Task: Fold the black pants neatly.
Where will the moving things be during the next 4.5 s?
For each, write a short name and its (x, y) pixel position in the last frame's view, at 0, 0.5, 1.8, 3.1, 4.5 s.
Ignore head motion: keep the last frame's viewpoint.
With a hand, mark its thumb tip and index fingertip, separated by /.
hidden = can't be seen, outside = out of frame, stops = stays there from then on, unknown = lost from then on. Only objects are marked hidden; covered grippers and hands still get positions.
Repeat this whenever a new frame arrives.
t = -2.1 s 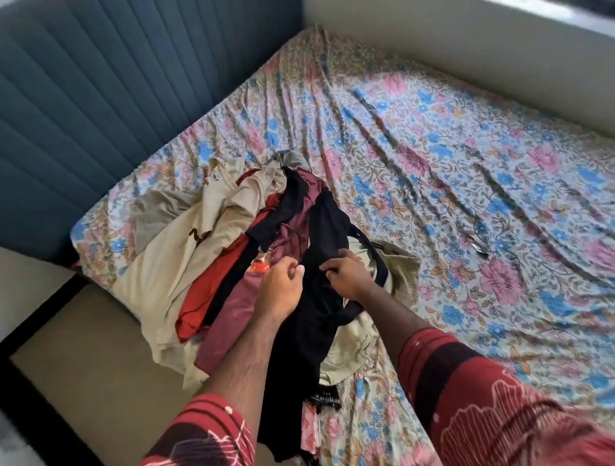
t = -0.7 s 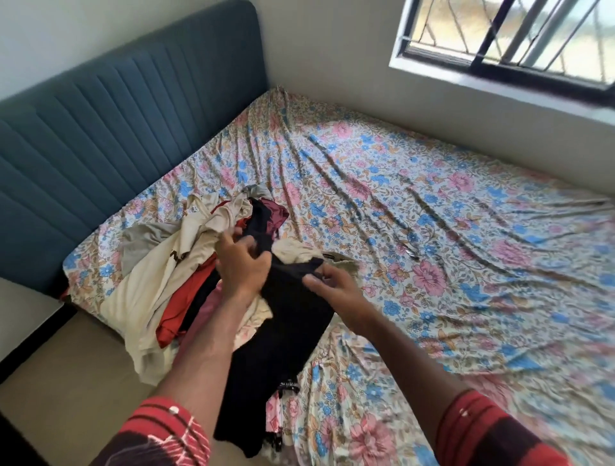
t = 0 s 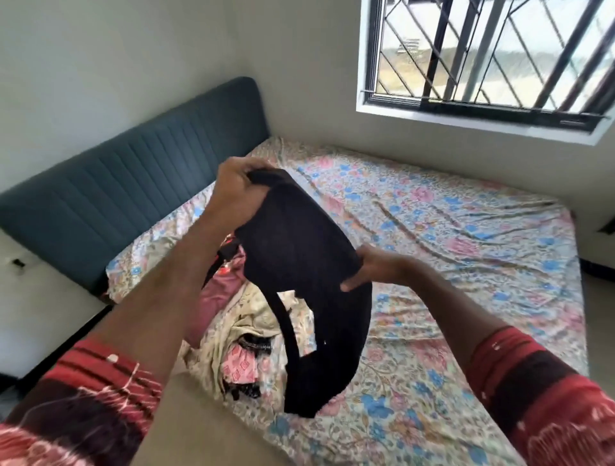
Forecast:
black pants: (312, 264) (293, 260) (325, 352) (443, 344) (456, 385)
left hand: (269, 189)/(280, 183) (187, 235)/(195, 226) (158, 322)/(146, 319) (385, 379)/(391, 376) (415, 315)/(441, 326)
right hand: (349, 289)/(345, 281) (417, 235)/(415, 224) (491, 299)/(496, 301) (456, 208)/(452, 196) (468, 267)/(476, 226)

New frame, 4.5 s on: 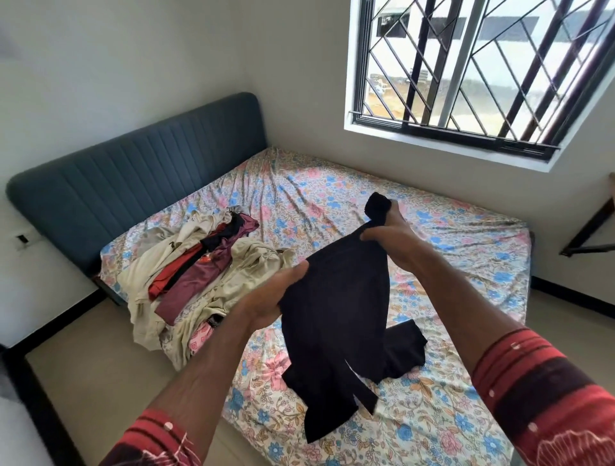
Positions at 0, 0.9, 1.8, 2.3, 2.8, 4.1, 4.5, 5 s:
black pants: (338, 322) (315, 311) (342, 314) (355, 300) (325, 322) (256, 293) (262, 276) (344, 274)
left hand: (309, 264)/(328, 274) (257, 245)/(254, 253) (328, 315)/(326, 268) (308, 295)/(308, 288) (327, 230)/(325, 222) (159, 160)/(164, 158) (166, 206)/(170, 202) (282, 227)/(283, 222)
right hand: (362, 238)/(373, 209) (360, 223)/(357, 210) (357, 213)/(347, 213) (408, 185)/(398, 175) (331, 316)/(346, 310) (344, 306)/(338, 303) (430, 311)/(423, 303) (482, 288)/(472, 284)

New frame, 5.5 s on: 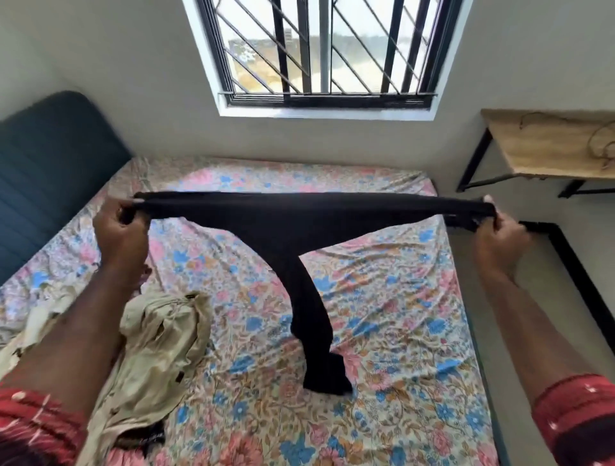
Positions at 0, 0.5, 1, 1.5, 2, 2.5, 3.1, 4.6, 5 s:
black pants: (293, 226) (280, 374) (288, 405) (300, 381) (329, 368) (313, 376) (287, 391) (311, 365) (320, 360)
left hand: (148, 219)/(143, 218) (148, 446)/(158, 432) (271, 442)/(263, 432) (376, 359)/(376, 349) (412, 343)/(411, 343) (400, 345)/(396, 343) (245, 353)/(244, 348) (346, 323)/(335, 300) (360, 297)/(356, 286)
right hand: (484, 216)/(484, 207) (376, 406)/(376, 387) (382, 431)/(383, 431) (428, 392)/(441, 392) (475, 425)/(478, 426) (421, 379)/(429, 370) (322, 339)/(329, 331) (385, 300)/(394, 288) (388, 313)/(399, 323)

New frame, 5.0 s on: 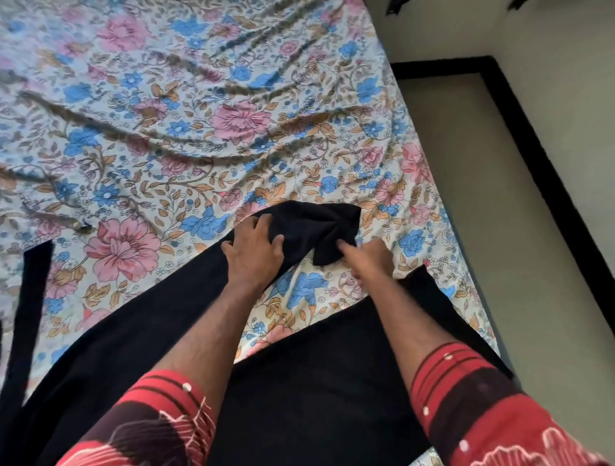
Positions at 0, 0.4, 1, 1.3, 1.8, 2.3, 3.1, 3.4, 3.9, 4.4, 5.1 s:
black pants: (235, 375) (240, 378) (231, 381) (228, 386) (221, 395) (183, 447) outside outside outside outside outside
left hand: (281, 234)/(269, 214) (309, 236)/(283, 203) (292, 218)/(279, 219) (261, 240)/(248, 247) (231, 257)/(214, 244) outside outside outside outside outside outside
right hand: (336, 242)/(355, 253) (404, 191)/(402, 193) (368, 184)/(380, 180) (383, 230)/(399, 238) (364, 264)/(378, 248) (132, 362)/(110, 364) outside outside outside outside outside

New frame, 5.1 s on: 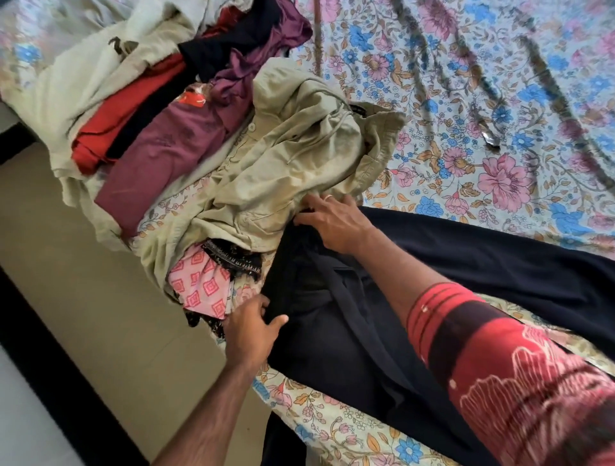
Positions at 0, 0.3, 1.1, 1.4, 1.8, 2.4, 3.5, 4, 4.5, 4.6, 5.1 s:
black pants: (423, 307) (408, 303) (414, 317) (401, 331) (389, 339) (423, 396) (442, 378) (496, 384) (526, 400) (536, 409) (507, 407)
left hand: (288, 315)/(270, 302) (256, 303)/(254, 294) (226, 318)/(223, 315) (222, 331)/(201, 323) (243, 327)/(243, 331) (236, 337)/(232, 351) (497, 378)/(485, 365) (598, 378)/(578, 344) outside outside (525, 431)/(556, 414)
right hand: (320, 226)/(294, 217) (316, 226)/(312, 212) (294, 242)/(290, 218) (306, 243)/(314, 217) (309, 234)/(312, 224) (244, 361)/(241, 346) (540, 369)/(541, 370) outside outside outside outside

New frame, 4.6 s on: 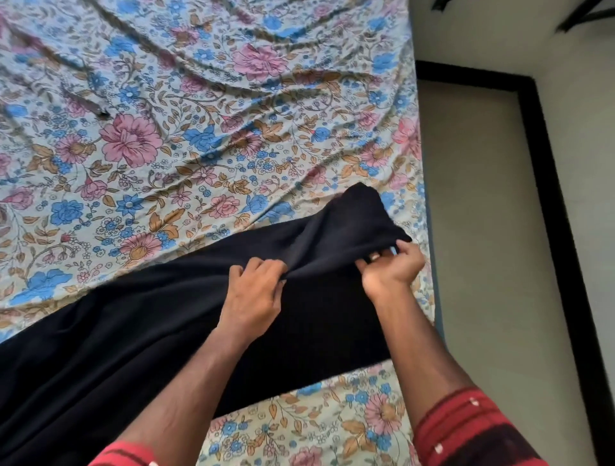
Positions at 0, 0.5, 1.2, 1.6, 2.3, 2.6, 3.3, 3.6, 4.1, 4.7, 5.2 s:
black pants: (197, 327) (197, 337) (181, 347) (187, 353) (158, 372) (84, 402) outside (17, 429) (4, 439) (4, 450) (155, 383)
left hand: (280, 279)/(283, 275) (246, 337)/(256, 305) (222, 413)/(237, 382) (233, 406)/(230, 369) outside outside outside outside outside outside (6, 444)/outside
right hand: (390, 237)/(382, 229) (402, 293)/(409, 288) (400, 337)/(424, 336) (331, 347)/(343, 326) outside outside outside outside outside outside (28, 392)/(41, 373)

